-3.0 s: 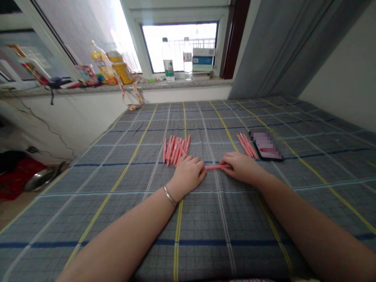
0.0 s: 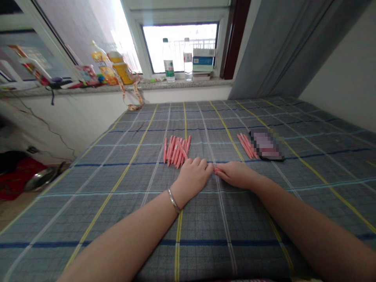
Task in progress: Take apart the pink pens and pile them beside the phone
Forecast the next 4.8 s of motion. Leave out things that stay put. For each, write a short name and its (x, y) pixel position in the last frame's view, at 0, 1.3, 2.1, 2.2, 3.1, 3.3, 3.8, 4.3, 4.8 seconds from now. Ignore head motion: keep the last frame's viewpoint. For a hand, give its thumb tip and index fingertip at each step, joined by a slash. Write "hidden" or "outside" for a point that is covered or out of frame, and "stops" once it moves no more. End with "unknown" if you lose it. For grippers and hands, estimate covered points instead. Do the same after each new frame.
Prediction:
left hand: (210, 172)/(209, 170) (207, 166)/(203, 167) (212, 171)/(199, 173) stops
right hand: (214, 172)/(217, 174) (218, 164)/(218, 161) (216, 170)/(223, 171) (216, 170)/(223, 171) (216, 170)/(220, 171) stops

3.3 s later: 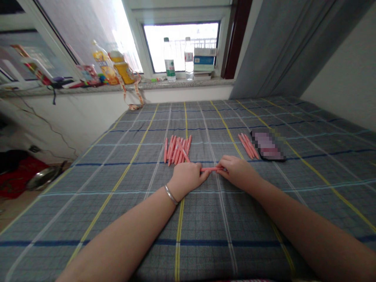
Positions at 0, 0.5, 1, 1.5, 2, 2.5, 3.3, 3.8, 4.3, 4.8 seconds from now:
right hand: (218, 170)/(221, 171) (217, 169)/(221, 169) (216, 169)/(218, 169) (218, 171)/(220, 169) (216, 170)/(218, 170) (217, 170)/(220, 170) (216, 172)/(216, 170) (215, 173)/(216, 171) (214, 172)/(213, 167) (216, 171)/(217, 170)

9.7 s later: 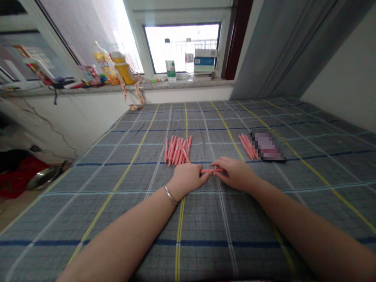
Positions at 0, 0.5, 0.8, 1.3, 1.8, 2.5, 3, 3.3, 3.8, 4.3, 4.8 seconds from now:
pink pen barrel: hidden hidden hidden hidden hidden hidden (221, 164) (223, 161) (230, 155) (225, 151) (223, 155)
right hand: (215, 173)/(213, 168) (215, 172)/(216, 171) (216, 172)/(216, 170) (215, 172)/(215, 170) (215, 171)/(214, 171) (214, 171)/(215, 171) (216, 167)/(215, 164) (221, 162)/(222, 160) (230, 150)/(232, 151) (227, 153)/(228, 152) (225, 156)/(223, 156)

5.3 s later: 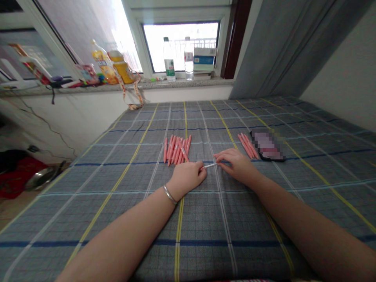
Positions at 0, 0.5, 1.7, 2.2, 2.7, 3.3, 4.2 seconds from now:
pink pen with cap: (201, 168) (201, 168) (203, 165) (209, 166) (216, 168) (219, 168) (219, 167)
thin white ink refill: (211, 164) (211, 165) (217, 159) (219, 162) stops
left hand: (204, 169)/(199, 171) (204, 168)/(198, 170) (208, 166)/(206, 162) (208, 168)/(211, 165) (214, 174)/(215, 168) (208, 171)/(211, 164) (207, 171)/(211, 164)
right hand: (220, 164)/(216, 164) (223, 158)/(221, 159) (228, 159)/(228, 160) (226, 157)/(225, 156) (215, 171)/(216, 169) (229, 168)/(229, 168) (234, 159)/(232, 160)

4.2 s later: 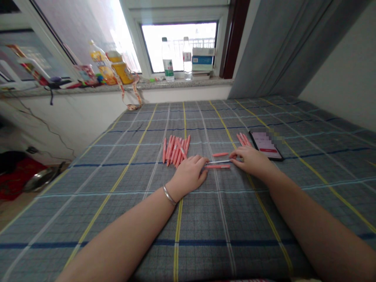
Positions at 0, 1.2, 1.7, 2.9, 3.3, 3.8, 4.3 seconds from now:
pink pen with cap: (218, 167) (218, 167) (217, 168) (208, 164) (204, 163) stops
thin white ink refill: (219, 162) (220, 162) (223, 157) (221, 153) (222, 155) (221, 156) (218, 164)
left hand: (206, 171)/(209, 164) (204, 170)/(209, 164) (209, 173)/(214, 172) (199, 169)/(201, 166) (196, 166)/(197, 166) (196, 167)/(197, 166) (206, 164)/(200, 168)

